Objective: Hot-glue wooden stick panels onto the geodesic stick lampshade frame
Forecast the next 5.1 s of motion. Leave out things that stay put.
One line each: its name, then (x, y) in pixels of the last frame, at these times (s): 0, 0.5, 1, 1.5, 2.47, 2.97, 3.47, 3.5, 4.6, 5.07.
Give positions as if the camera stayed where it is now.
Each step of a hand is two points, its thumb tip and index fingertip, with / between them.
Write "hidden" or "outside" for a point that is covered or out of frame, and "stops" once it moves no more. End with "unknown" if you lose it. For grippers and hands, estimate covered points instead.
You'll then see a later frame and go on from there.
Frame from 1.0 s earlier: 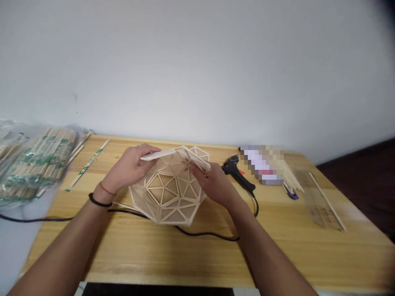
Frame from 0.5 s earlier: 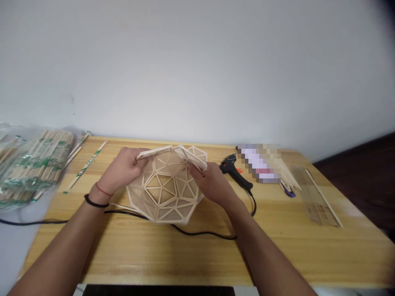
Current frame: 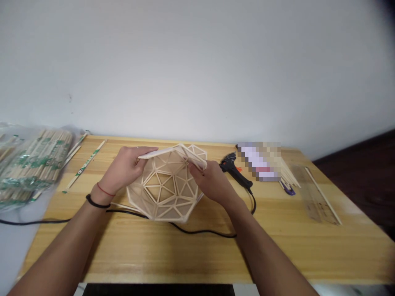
pentagonal stick panel: (156, 153) (155, 153) (155, 154) (156, 153) (150, 143) (150, 142) (149, 143) (149, 142) hidden (149, 144)
right hand: (189, 164)/(195, 175) (191, 165)/(196, 175) (191, 167)/(191, 176) (189, 165)/(186, 172) (189, 164)/(186, 170) (188, 164)/(186, 168) unknown

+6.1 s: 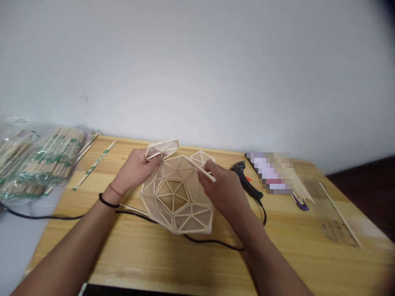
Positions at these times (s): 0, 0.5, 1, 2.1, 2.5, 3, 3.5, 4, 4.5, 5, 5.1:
pentagonal stick panel: (162, 150) (163, 150) (167, 158) (170, 159) stops
pentagonal stick panel: (199, 169) (223, 156) hidden (207, 158) (208, 158) (207, 159) (206, 164) (204, 167) stops
left hand: (163, 155)/(159, 167) (165, 158)/(160, 170) (161, 160)/(165, 166) (161, 161)/(173, 159) (160, 162)/(171, 158) (160, 161)/(172, 158) stops
right hand: (202, 174)/(203, 178) (210, 163)/(209, 167) unknown

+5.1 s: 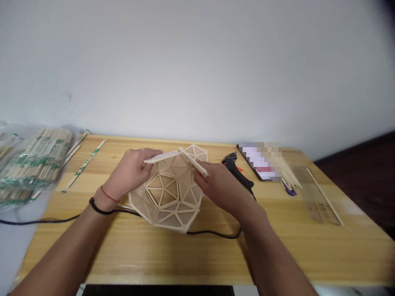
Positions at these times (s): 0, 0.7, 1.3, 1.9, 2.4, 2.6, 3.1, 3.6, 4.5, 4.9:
pentagonal stick panel: (194, 163) (195, 165) (194, 163) (195, 165) (193, 164) (193, 164) (194, 164) (193, 164) (204, 153) (204, 154)
left hand: (153, 159)/(165, 155) (152, 159)/(166, 156) (151, 160)/(166, 156) (152, 162)/(165, 155) (154, 162)/(164, 156) (156, 162)/(165, 157) (154, 160)/(166, 155) (155, 159)/(167, 155) (152, 158)/(163, 160) (152, 157)/(157, 162)
right hand: (197, 172)/(194, 180) (187, 180)/(178, 155) (184, 172)/(176, 154) (195, 175)/(176, 152) (196, 176)/(177, 148) (196, 176)/(177, 146) (194, 174)/(177, 147) (194, 175)/(177, 146) (196, 157)/(185, 157) (195, 156)/(186, 153)

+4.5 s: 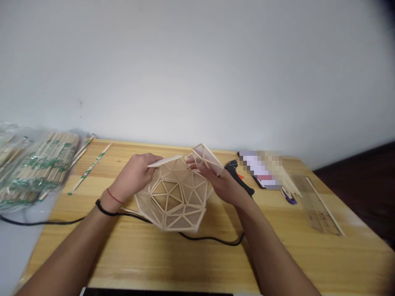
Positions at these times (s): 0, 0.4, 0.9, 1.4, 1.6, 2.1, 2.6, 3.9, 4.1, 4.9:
pentagonal stick panel: (165, 161) (162, 157) (161, 154) (163, 156) (163, 157) (162, 158) (164, 158) stops
pentagonal stick panel: (207, 160) (207, 161) (203, 160) (200, 164) stops
left hand: (156, 163)/(167, 165) (157, 162)/(161, 167) (159, 161)/(159, 165) (157, 160)/(159, 167) (158, 160)/(161, 167) (159, 161)/(162, 167) (157, 162)/(166, 164) (161, 159)/(163, 166) stops

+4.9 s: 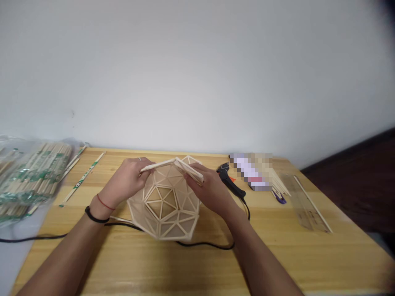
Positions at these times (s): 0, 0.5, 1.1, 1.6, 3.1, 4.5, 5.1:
left hand: (152, 167)/(153, 174) (153, 168)/(152, 177) (154, 169)/(151, 178) (152, 169)/(151, 178) (151, 170)/(159, 168) (147, 175)/(157, 166) (152, 169)/(153, 176)
right hand: (186, 174)/(180, 175) (187, 176)/(184, 185) (191, 181)/(189, 187) (190, 181)/(190, 187) (187, 177)/(178, 179) (187, 176)/(180, 181) (185, 176)/(175, 173)

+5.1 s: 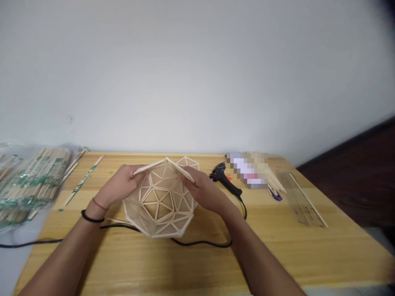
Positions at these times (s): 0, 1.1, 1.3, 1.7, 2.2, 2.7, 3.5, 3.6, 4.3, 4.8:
pentagonal stick panel: (150, 166) (150, 175) (150, 175) (150, 174) (153, 177) (149, 175) (146, 173) (146, 172) (144, 169) (144, 169)
pentagonal stick panel: (180, 170) (186, 167) (186, 167) (197, 155) (184, 164) (183, 165) (176, 168) stops
left hand: (149, 171)/(151, 178) (146, 178)/(160, 171) (147, 179)/(159, 172) (141, 180)/(155, 171) (140, 180)/(153, 172) (135, 180)/(145, 166) (134, 178)/(147, 168) (135, 177)/(148, 168) (140, 171)/(149, 168) (141, 170)/(151, 169)
right hand: (181, 177)/(172, 174) (184, 169)/(180, 161) (183, 176)/(185, 159) (194, 162)/(195, 147) (193, 159)/(174, 167) (180, 167)/(171, 164) (178, 172)/(170, 165) stops

